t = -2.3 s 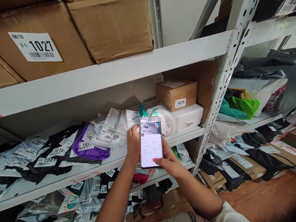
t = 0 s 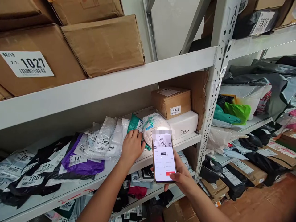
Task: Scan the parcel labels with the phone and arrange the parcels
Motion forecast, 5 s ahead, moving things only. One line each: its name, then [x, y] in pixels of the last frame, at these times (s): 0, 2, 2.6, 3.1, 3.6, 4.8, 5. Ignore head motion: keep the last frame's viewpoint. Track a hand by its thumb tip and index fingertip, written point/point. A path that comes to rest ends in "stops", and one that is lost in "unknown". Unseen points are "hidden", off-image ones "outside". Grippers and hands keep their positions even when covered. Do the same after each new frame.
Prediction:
smartphone: [164, 157] [142, 151] [143, 152] [163, 155] [186, 158] [163, 172] [163, 173]
teal green mailer: [135, 125] hidden hidden [135, 131] stops
right hand: [169, 176]/[166, 145] [147, 157]/[143, 139] [147, 165]/[144, 139] [170, 176]/[163, 142] [197, 176]/[185, 145] [176, 196]/[165, 161] [174, 197]/[165, 160]

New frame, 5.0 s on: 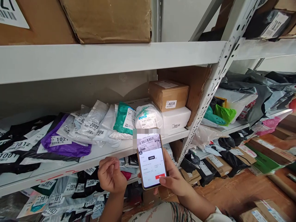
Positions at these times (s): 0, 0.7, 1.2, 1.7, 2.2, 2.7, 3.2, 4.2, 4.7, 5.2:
smartphone: [151, 160] [158, 156] [179, 154] [163, 170] [156, 179] [156, 179] [154, 178] [155, 178] [175, 176] [181, 179]
left hand: [117, 162]/[113, 161] [119, 167]/[115, 166] [134, 166]/[136, 160] [151, 170]/[160, 165] [150, 177]/[154, 173] [150, 179]/[150, 171] [148, 177]/[149, 170] [152, 193]/[148, 170] [174, 194]/[171, 168] [147, 160]/[145, 154]
right hand: [159, 181]/[154, 149] [163, 177]/[162, 147] [181, 169]/[182, 144] [168, 180]/[164, 164] [156, 184]/[156, 176] [154, 179]/[154, 174] [158, 181]/[155, 175] [159, 177]/[156, 177] [178, 187]/[176, 176] [186, 181]/[180, 177]

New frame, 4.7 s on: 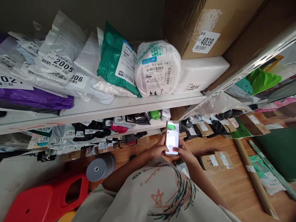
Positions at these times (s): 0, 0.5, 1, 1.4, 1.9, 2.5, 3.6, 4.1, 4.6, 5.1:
smartphone: [172, 138] [176, 141] [185, 140] [191, 138] [177, 134] [169, 135] [169, 135] [175, 135] [162, 155] [155, 151]
left hand: [169, 152]/[169, 131] [145, 121]/[144, 115] [166, 116]/[166, 114] [169, 117]/[166, 115] [174, 132]/[171, 129] [166, 133]/[164, 129] [167, 146]/[163, 129] [173, 144]/[170, 131] [137, 151]/[137, 153] unknown
right hand: [173, 147]/[172, 138] [181, 143]/[176, 138] [191, 146]/[187, 138] [198, 147]/[192, 136] [178, 135]/[178, 130] [171, 136]/[171, 131] [173, 138]/[171, 131] [177, 140]/[174, 130] [167, 157]/[162, 151] [158, 153]/[155, 147]

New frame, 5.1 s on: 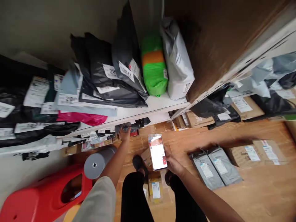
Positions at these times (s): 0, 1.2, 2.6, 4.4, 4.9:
smartphone: [158, 152] [146, 146] [145, 148] hidden hidden
pale grey padded mailer: [178, 62] [178, 62] [178, 62] [178, 62] [168, 64]
dark mailer with blue-white label: hidden [119, 123] [123, 121] [126, 123] [126, 123]
right hand: [163, 156]/[159, 145] [148, 147]/[146, 140] [147, 149]/[145, 142] unknown

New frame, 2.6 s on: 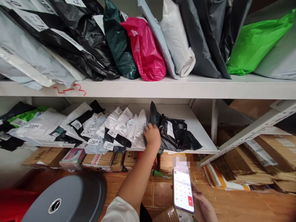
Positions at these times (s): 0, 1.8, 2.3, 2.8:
smartphone: [183, 189] hidden hidden [237, 176]
pale grey padded mailer: [280, 59] [280, 59] [257, 33] outside
dark mailer with blue-white label: [154, 120] [160, 124] stops
left hand: [152, 129]/[153, 129] outside outside outside

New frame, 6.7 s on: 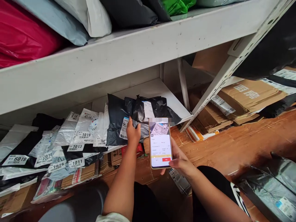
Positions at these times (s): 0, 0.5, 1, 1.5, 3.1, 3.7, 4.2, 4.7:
smartphone: [160, 144] [167, 138] [168, 136] [168, 135] hidden hidden [158, 137] [161, 134]
black mailer with white label: hidden [126, 107] [132, 104] [130, 104] hidden hidden [133, 115] [133, 116]
crumpled black mailer: [164, 110] [147, 111] [164, 103] stops
right hand: [167, 164]/[162, 134] [175, 155]/[170, 129] [175, 152]/[171, 129] [176, 151]/[171, 129] unknown

